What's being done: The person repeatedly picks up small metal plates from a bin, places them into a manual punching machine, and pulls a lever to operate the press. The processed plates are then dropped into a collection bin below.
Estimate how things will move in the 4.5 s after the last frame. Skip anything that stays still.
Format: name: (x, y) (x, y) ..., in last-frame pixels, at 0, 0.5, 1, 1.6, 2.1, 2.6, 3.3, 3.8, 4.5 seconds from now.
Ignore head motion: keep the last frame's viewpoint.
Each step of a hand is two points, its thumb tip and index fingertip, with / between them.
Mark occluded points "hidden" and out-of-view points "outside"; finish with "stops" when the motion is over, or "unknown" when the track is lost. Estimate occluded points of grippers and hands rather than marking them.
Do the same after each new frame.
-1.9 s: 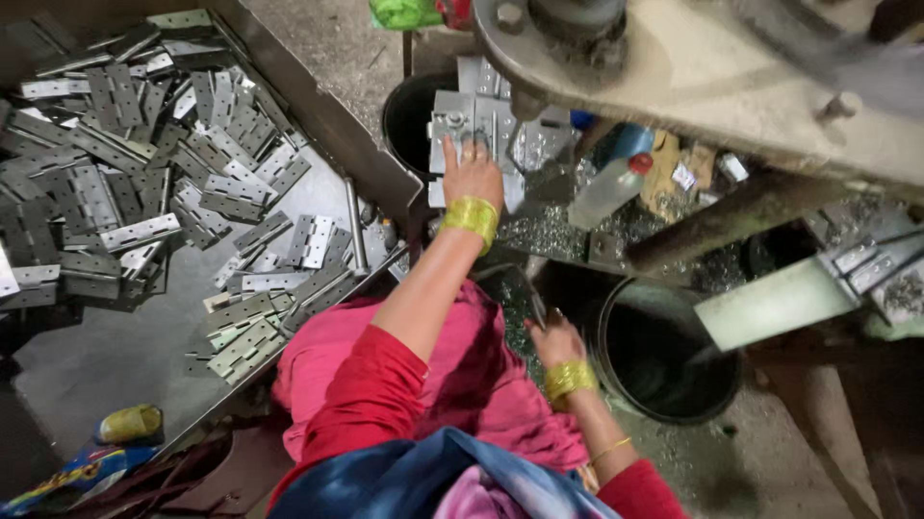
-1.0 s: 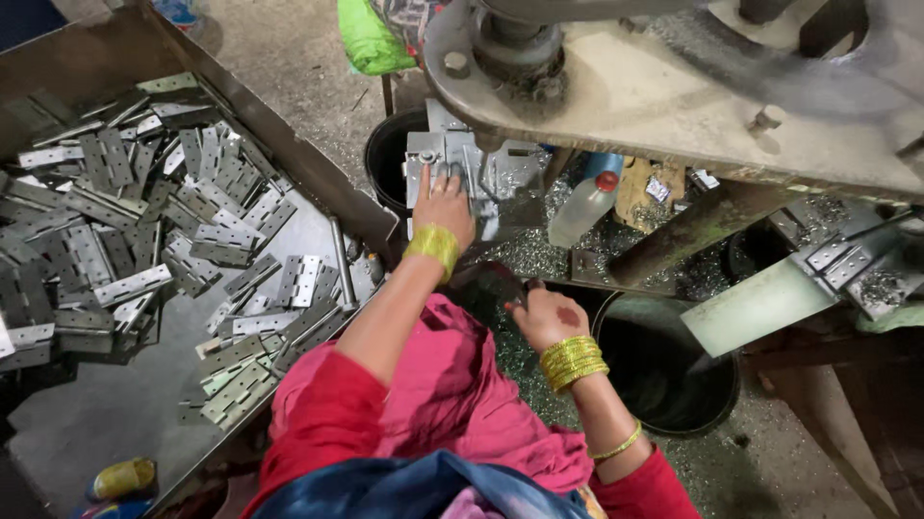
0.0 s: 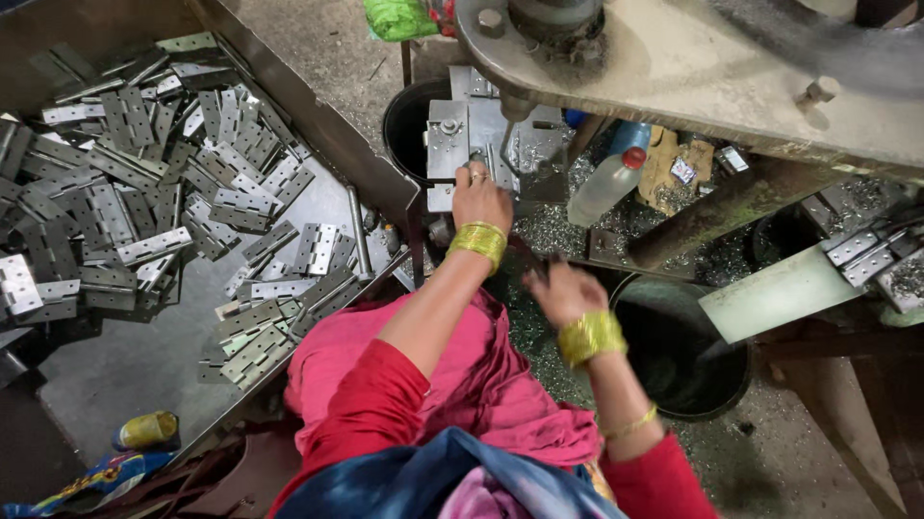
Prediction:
bent metal press lever: (525, 259) (537, 289) (536, 291) (539, 285) (534, 288) (536, 279) (526, 267) (533, 246) (533, 246)
steel hinge: (488, 161) (491, 167) (489, 158) (489, 139) (483, 125) (489, 119) (477, 92) stops
clear plastic bottle with red cap: (605, 187) (605, 187) (605, 187) (605, 187) (605, 187) (605, 187) (605, 187) (608, 186) (643, 189)
left hand: (502, 198)/(489, 201) (502, 206)/(491, 206) (499, 197)/(493, 191) (492, 176)/(486, 176) (487, 165)/(484, 158) (489, 155)/(484, 152) (324, 263)/(315, 267) (323, 267)/(284, 250) (303, 256)/(299, 240)
right hand: (527, 289)/(553, 278) (531, 310)/(551, 306) (531, 312)/(546, 303) (532, 309)/(554, 307) (534, 313)/(552, 305) (539, 313)/(559, 312) (542, 290)/(550, 284) (589, 193)/(647, 160) (632, 178)/(696, 167)

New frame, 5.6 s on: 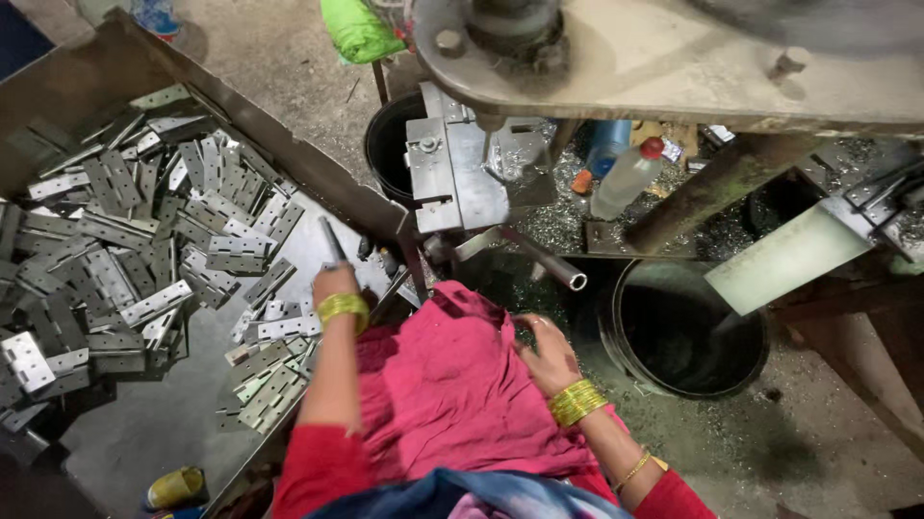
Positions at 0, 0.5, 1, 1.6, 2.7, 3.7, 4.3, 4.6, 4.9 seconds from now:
steel rod tool: (333, 252) (453, 379) (610, 248) (576, 183) hidden hidden hidden hidden hidden
left hand: (344, 262)/(333, 272) (436, 395)/(434, 376) (374, 182)/(340, 164) (368, 178)/(336, 165) (373, 182)/(341, 165) (387, 176)/(350, 157) (389, 177)/(355, 157) (391, 177)/(355, 157) (397, 173)/(355, 152)
right hand: (514, 344)/(515, 320) (493, 386)/(478, 352) (619, 280)/(625, 279) (589, 206)/(594, 190) (554, 128)/(553, 111) (565, 127)/(570, 107) (570, 107)/(574, 97) (565, 89)/(566, 72) (562, 95)/(564, 83)

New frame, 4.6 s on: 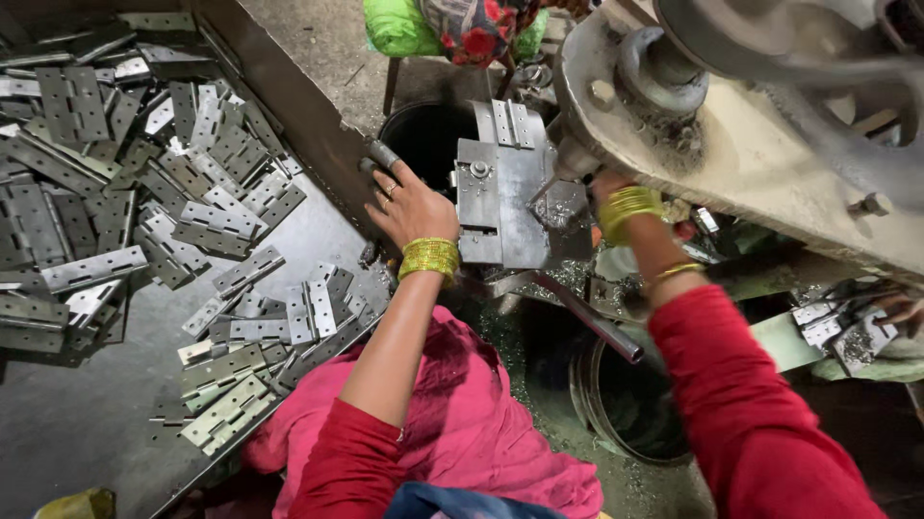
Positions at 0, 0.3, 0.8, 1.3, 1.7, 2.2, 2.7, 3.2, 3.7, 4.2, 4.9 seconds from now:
left hand: (421, 191)/(386, 159) (429, 189)/(390, 155) (442, 198)/(396, 162) (447, 202)/(398, 162) (444, 198)/(396, 158) (446, 198)/(395, 159) (446, 198)/(397, 158) (449, 198)/(399, 159) (449, 198)/(398, 157) (450, 197)/(398, 158) (431, 197)/(388, 165)
right hand: (616, 155)/(616, 137) (606, 157)/(606, 145) (609, 153)/(601, 132) (609, 166)/(606, 150) (611, 178)/(613, 164) (600, 162)/(606, 150) (610, 174)/(613, 164) (611, 173)/(616, 164) (597, 158)/(612, 153) (615, 177)/(615, 165) (616, 313)/(617, 293)

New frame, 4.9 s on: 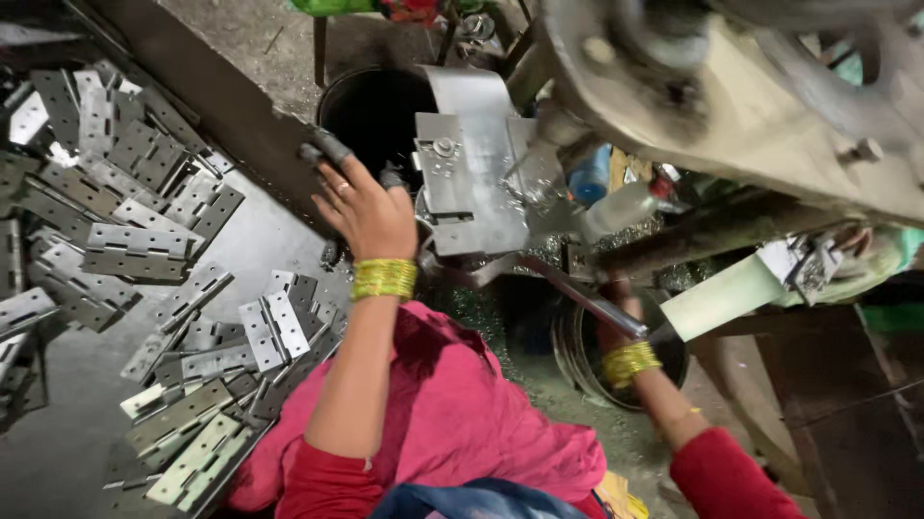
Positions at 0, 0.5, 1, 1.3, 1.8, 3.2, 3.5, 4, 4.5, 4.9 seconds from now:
bent metal press lever: (570, 285) (570, 285) (537, 277) (529, 308) (518, 311) (509, 315) (508, 310) (522, 314) (520, 310) (529, 273)
steel hinge: (274, 329) (267, 325) (259, 322) (261, 318) (492, 230) (474, 194) (475, 178) (470, 160) (470, 147) (487, 202)
left hand: (391, 180)/(336, 149) (232, 266)/(157, 251) (284, 318)/(247, 296) (252, 315)/(248, 303) (464, 247)/(466, 213) (473, 223)/(454, 200) (482, 217)/(465, 201) (467, 197)/(454, 183) (459, 180)/(449, 163) (471, 232)/(465, 205)
right hand: (599, 279)/(596, 257) (593, 234)/(577, 230) (568, 296)/(570, 283) (547, 352)/(554, 325) (534, 351)/(539, 321) (514, 336)/(524, 327) (513, 335)/(526, 331) (519, 338)/(525, 336) (517, 338)/(526, 327) (533, 288)/(542, 276)

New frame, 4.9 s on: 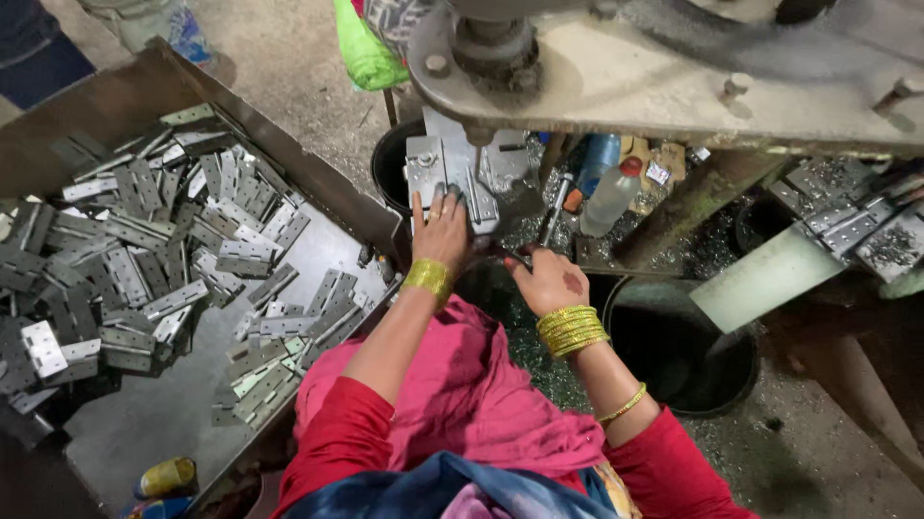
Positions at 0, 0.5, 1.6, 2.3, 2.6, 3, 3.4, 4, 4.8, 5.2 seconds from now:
bent metal press lever: (505, 252) (516, 276) (529, 287) (524, 285) (530, 299) (530, 299) (534, 285) (518, 255) (503, 237) (510, 262)
steel hinge: (472, 199) (484, 183) (470, 181) (461, 158) (460, 157) (459, 155) (451, 146) stops
steel hinge: hidden hidden hidden hidden hidden hidden hidden (306, 276) (468, 217) (473, 209)
left hand: (467, 227)/(461, 206) (501, 199)/(494, 183) (480, 211)/(469, 204) (466, 187)/(462, 185) (470, 187)/(465, 178) (476, 184)/(472, 178) (342, 286)/(340, 280) (313, 290)/(305, 269) (455, 219)/(451, 207) (482, 236)/(469, 227)
right hand: (507, 264)/(526, 258) (520, 293)/(529, 279) (529, 319)/(550, 323) (530, 326)/(546, 326) (534, 323)/(555, 327) (530, 321)/(553, 319) (543, 320)/(568, 320) (432, 297)/(432, 266) (509, 257)/(516, 229) (531, 288)/(533, 291)

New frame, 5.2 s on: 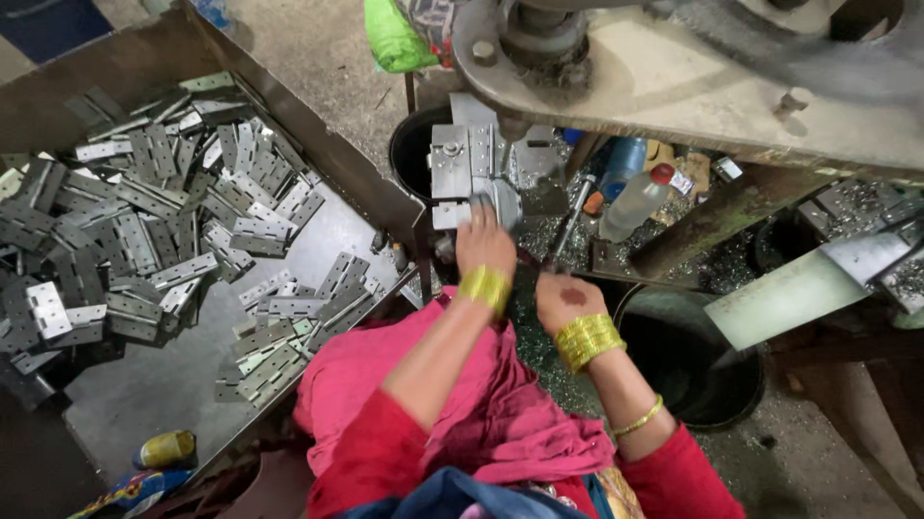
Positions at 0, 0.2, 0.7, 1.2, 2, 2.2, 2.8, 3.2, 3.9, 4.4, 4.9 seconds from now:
bent metal press lever: (528, 261) (537, 280) (542, 309) (543, 306) (540, 303) (529, 268) (534, 265) (529, 264) (529, 266) (540, 306) (541, 310)
steel hinge: (494, 203) (491, 181) (492, 169) (487, 159) (489, 148) (488, 167) (501, 187) (493, 206) (496, 206) (491, 184) (489, 172)
left hand: (501, 232)/(488, 222) (507, 209)/(495, 205) (503, 214)/(492, 196) (490, 195)/(484, 181) (491, 177)/(487, 162) (483, 207)/(481, 191) (517, 197)/(509, 190) (506, 227)/(491, 228) (502, 237)/(493, 213) (498, 212)/(485, 202) (497, 204)/(488, 193)
right hand: (547, 289)/(548, 292) (543, 313)/(553, 309) (541, 317)/(556, 315) (543, 320)/(562, 319) (534, 322)/(552, 315) (544, 281)/(563, 278) (542, 272)/(552, 262) (524, 279)/(537, 262) (523, 285)/(539, 266) (535, 321)/(553, 311) (539, 329)/(555, 325)

